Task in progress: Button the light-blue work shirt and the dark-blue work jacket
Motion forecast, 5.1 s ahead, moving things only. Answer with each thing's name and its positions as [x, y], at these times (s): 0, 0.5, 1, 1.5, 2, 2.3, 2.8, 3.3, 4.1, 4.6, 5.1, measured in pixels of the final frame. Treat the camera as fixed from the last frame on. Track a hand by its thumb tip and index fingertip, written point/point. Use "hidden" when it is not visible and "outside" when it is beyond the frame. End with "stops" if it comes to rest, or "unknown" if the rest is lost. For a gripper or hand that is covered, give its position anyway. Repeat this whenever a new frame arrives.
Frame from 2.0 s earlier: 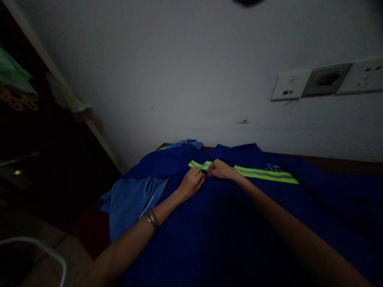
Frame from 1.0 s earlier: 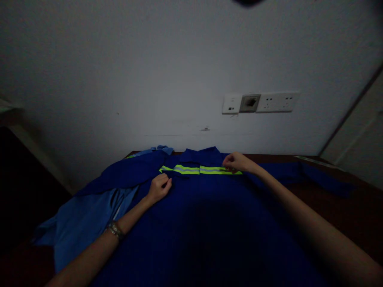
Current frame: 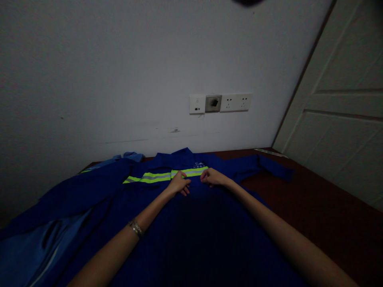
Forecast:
left hand: [191, 181]/[187, 175] [190, 183]/[188, 178] [187, 181]/[185, 179] [190, 171]/[185, 171] [189, 168]/[186, 168] [196, 181]/[196, 170] [199, 175]/[201, 175] [198, 174]/[200, 174] [197, 178]/[198, 178] [197, 181]/[197, 182] [197, 181]/[197, 181]

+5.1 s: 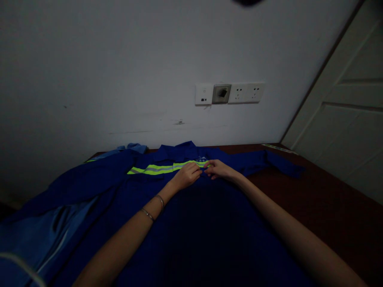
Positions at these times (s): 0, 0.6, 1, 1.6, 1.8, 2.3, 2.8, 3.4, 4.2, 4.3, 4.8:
left hand: [201, 175]/[201, 175] [200, 174]/[199, 176] [203, 171]/[204, 172] [201, 167]/[203, 166] [201, 166]/[203, 166] [198, 164]/[199, 162] [204, 174]/[205, 174] stops

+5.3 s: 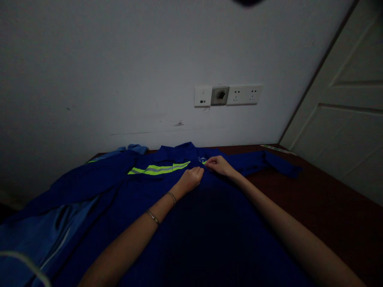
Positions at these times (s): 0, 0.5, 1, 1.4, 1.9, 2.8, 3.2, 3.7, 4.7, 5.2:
left hand: [201, 174]/[201, 176] [202, 174]/[201, 175] [202, 174]/[201, 176] [201, 169]/[202, 166] [169, 170]/[171, 172] [174, 171]/[174, 173] [174, 168]/[174, 170] [174, 167]/[174, 170] [171, 168]/[172, 170] [176, 172]/[172, 176]
right hand: [207, 165]/[205, 167] [207, 169]/[207, 171] [209, 162]/[210, 165] [208, 160]/[210, 168] [204, 178]/[206, 179] [176, 170]/[176, 171] stops

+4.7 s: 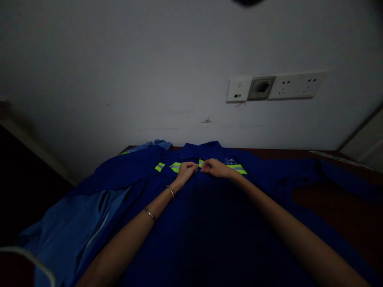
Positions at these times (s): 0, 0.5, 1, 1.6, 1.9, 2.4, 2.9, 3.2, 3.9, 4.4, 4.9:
left hand: [198, 167]/[198, 170] [203, 172]/[199, 176] [201, 174]/[195, 176] [201, 173]/[192, 174] [200, 174]/[192, 174] [197, 172]/[196, 174] [198, 172]/[198, 173] [202, 171]/[197, 176] [204, 172]/[198, 174] [202, 172]/[195, 173] [201, 173]/[194, 174]

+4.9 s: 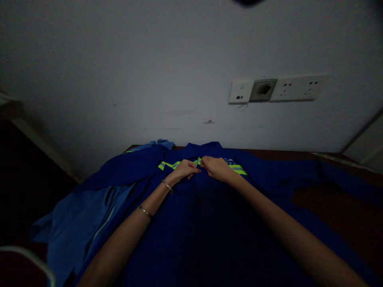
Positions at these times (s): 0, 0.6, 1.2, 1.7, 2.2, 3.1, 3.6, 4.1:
right hand: [204, 166]/[203, 165] [204, 165]/[204, 165] [204, 165]/[203, 166] [203, 166]/[202, 168] [198, 172]/[204, 169] [208, 171]/[206, 171] [209, 170]/[206, 170] [210, 166]/[208, 165]

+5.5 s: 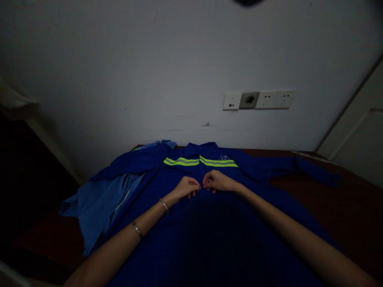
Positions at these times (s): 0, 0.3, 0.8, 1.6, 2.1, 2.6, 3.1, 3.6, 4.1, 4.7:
left hand: [200, 189]/[200, 190] [202, 188]/[200, 191] [202, 189]/[198, 191] [201, 188]/[196, 191] [197, 187]/[199, 189] [200, 189]/[200, 188] [194, 188]/[201, 186] [202, 191]/[203, 188] [203, 189]/[202, 189] [201, 181]/[199, 171]
right hand: [205, 188]/[203, 187] [204, 185]/[203, 185] [203, 184]/[202, 184] [204, 185]/[202, 186] [204, 186]/[202, 187] [200, 189]/[202, 189] [200, 191]/[203, 189] [206, 190]/[204, 186] [208, 189]/[207, 186] [208, 185]/[209, 174]

